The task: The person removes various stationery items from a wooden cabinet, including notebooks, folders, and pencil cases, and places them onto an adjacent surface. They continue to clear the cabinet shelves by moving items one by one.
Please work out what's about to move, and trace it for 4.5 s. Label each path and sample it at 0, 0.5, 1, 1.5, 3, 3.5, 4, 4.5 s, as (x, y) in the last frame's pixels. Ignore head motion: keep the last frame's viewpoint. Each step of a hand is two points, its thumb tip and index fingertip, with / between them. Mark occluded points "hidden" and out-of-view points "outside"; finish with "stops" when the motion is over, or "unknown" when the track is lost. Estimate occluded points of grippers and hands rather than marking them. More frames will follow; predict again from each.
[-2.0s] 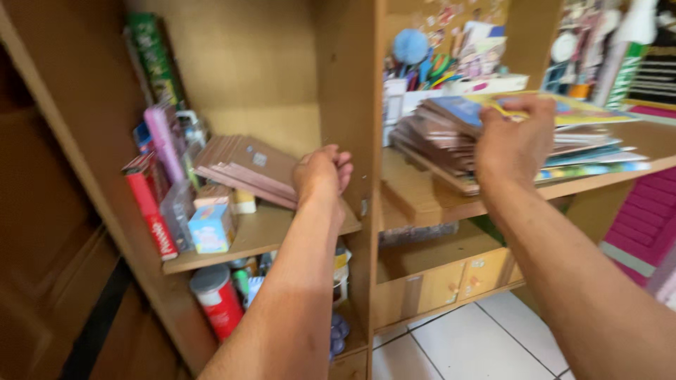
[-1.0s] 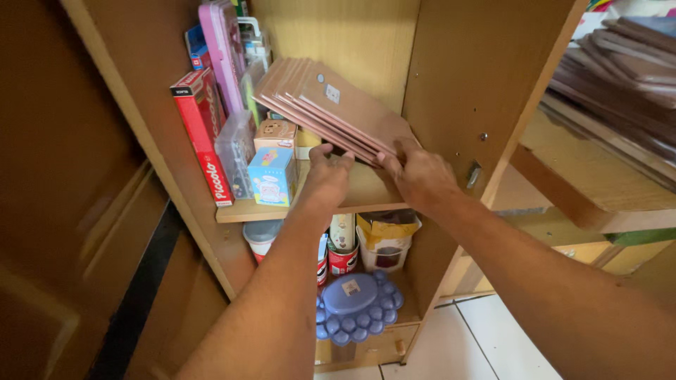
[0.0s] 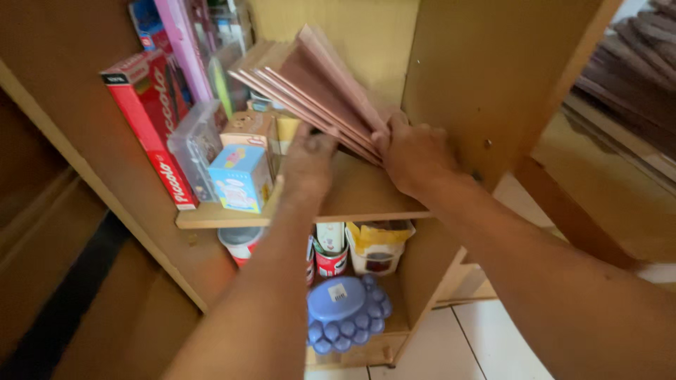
stack of brown plastic-covered notebooks: (330, 90) (327, 92) (333, 77) (372, 65) (611, 149) outside outside outside
left hand: (337, 128)/(315, 120) (346, 136)/(335, 132) (348, 135)/(334, 133) (342, 146)/(329, 151) (429, 104)/(490, 82) unknown
right hand: (378, 133)/(393, 124) (364, 131)/(387, 123) (369, 123)/(394, 114) (388, 135)/(408, 127) outside/(658, 84) outside outside outside

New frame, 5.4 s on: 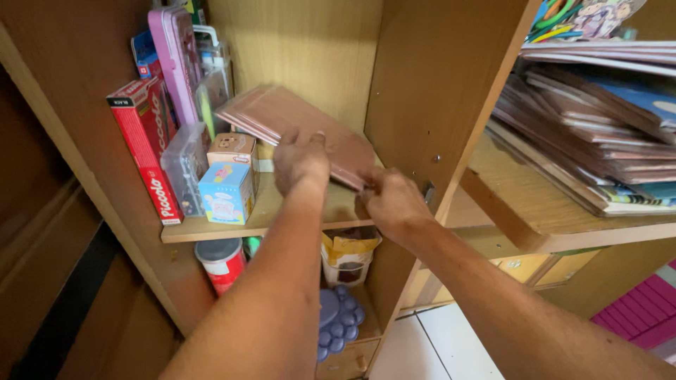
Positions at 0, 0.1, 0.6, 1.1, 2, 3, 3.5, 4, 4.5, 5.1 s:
stack of brown plastic-covered notebooks: (301, 129) (294, 137) (310, 135) (339, 63) outside (582, 42) stops
red Piccolo box and clear plastic case: (161, 156) (161, 156) (161, 156) (161, 156) (161, 156) (161, 156) (154, 128) (181, 131) (212, 152) (243, 131)
small peach and blue cartoon boxes: (229, 179) (229, 179) (229, 179) (229, 179) (229, 179) (229, 179) (221, 153) (234, 171) (270, 180) (309, 171)
left hand: (322, 136)/(291, 129) (312, 142)/(282, 133) (296, 127)/(259, 100) (310, 103)/(296, 32) (650, 9)/(604, 1) (244, 178)/(157, 135) (216, 157)/(105, 150) (215, 168)/(156, 165) (248, 180)/(180, 165) (291, 170)/(206, 145)
right hand: (368, 191)/(363, 171) (366, 174)/(374, 158) (376, 152)/(389, 151) (460, 81)/(449, 148) outside (292, 167)/(290, 121) (221, 180)/(229, 126) (230, 193)/(221, 139) (252, 181)/(276, 133) (301, 168)/(313, 120)

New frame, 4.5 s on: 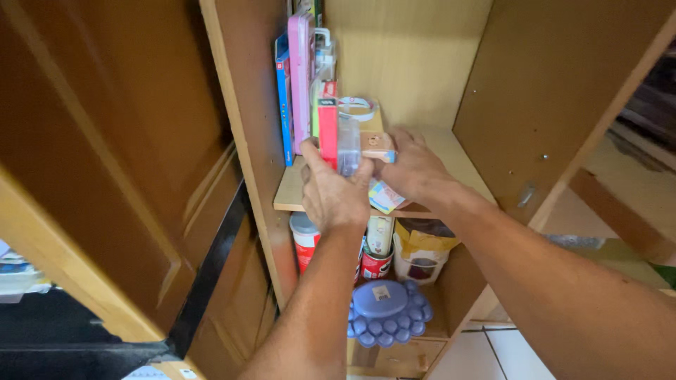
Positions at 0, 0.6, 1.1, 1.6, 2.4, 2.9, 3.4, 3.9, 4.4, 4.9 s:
red Piccolo box and clear plastic case: (336, 135) (381, 120) (613, 21) hidden outside outside outside outside outside outside
small peach and blue cartoon boxes: (380, 167) (434, 164) outside hidden outside outside outside outside outside outside
left hand: (369, 163)/(313, 144) (421, 157)/(345, 128) (652, 100)/(529, 37) outside outside outside outside outside outside outside
right hand: (367, 165)/(391, 123) (422, 157)/(437, 112) (643, 92)/outside unknown

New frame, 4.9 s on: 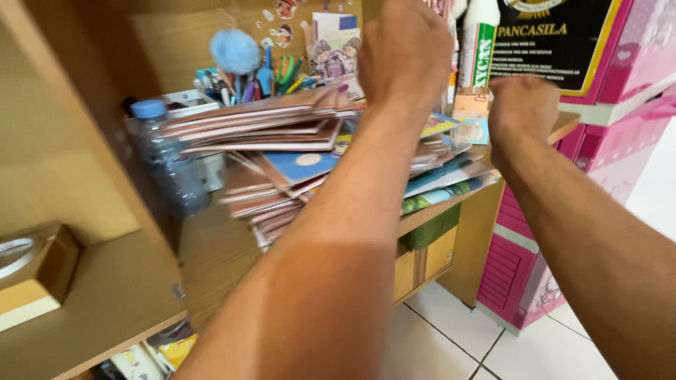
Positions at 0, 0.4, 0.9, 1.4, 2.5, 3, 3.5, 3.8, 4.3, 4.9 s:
yellow gift box with tape roll: (30, 274) (30, 274) (30, 274) (30, 274) (40, 288) (48, 299) (51, 291) (56, 294) (80, 279) (71, 270)
pink pencil case, blue box and highlighter pack: outside outside outside outside outside outside outside outside outside (66, 295)
left hand: (428, 18)/(426, 24) outside/(193, 9) outside outside outside outside outside outside (11, 322)/outside (3, 271)/(81, 304)
right hand: (499, 84)/(500, 88) (253, 14)/(260, 18) outside/(8, 293) (0, 335)/(52, 252) outside/(15, 274) (1, 369)/(16, 295) (21, 362)/(48, 277) (27, 365)/(55, 280) (44, 346)/(77, 265) (31, 337)/(65, 249)

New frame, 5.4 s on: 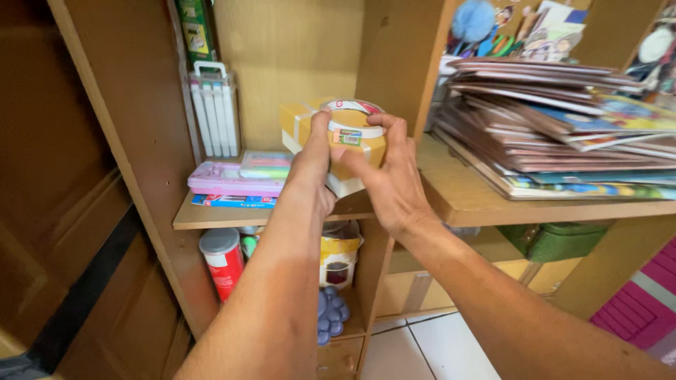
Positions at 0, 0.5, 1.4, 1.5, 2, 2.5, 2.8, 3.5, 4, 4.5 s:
yellow gift box with tape roll: (336, 142) (372, 136) (601, 79) (574, 94) outside outside outside outside outside hidden
left hand: (324, 108)/(351, 126) (367, 90)/(375, 125) (518, 83)/(541, 76) (503, 92)/(536, 82) (635, 30)/outside outside outside outside outside outside
right hand: (340, 154)/(372, 121) (395, 125)/(429, 114) (655, 69)/outside (610, 93)/outside outside outside outside outside outside outside

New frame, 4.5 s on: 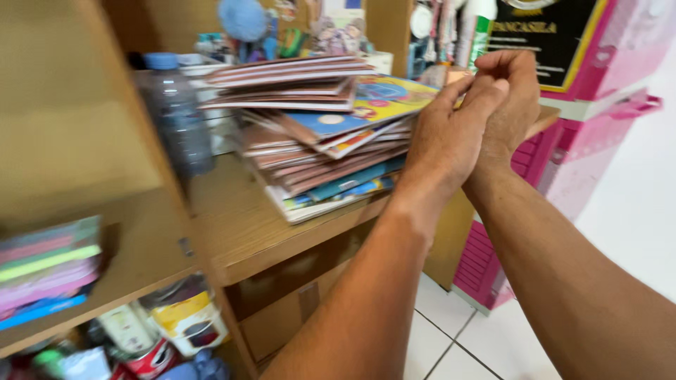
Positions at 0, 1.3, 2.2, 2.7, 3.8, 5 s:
pink pencil case, blue box and highlighter pack: (44, 272) (74, 266) (66, 285) (76, 278) (295, 65) (299, 48)
left hand: (495, 87)/(483, 84) outside outside outside (285, 31)/(152, 89) (273, 72)/(236, 19)
right hand: (486, 81)/(487, 71) (71, 235)/(80, 248) outside/(38, 309) outside/(15, 306) (359, 82)/(351, 80) (297, 43)/(312, 9)

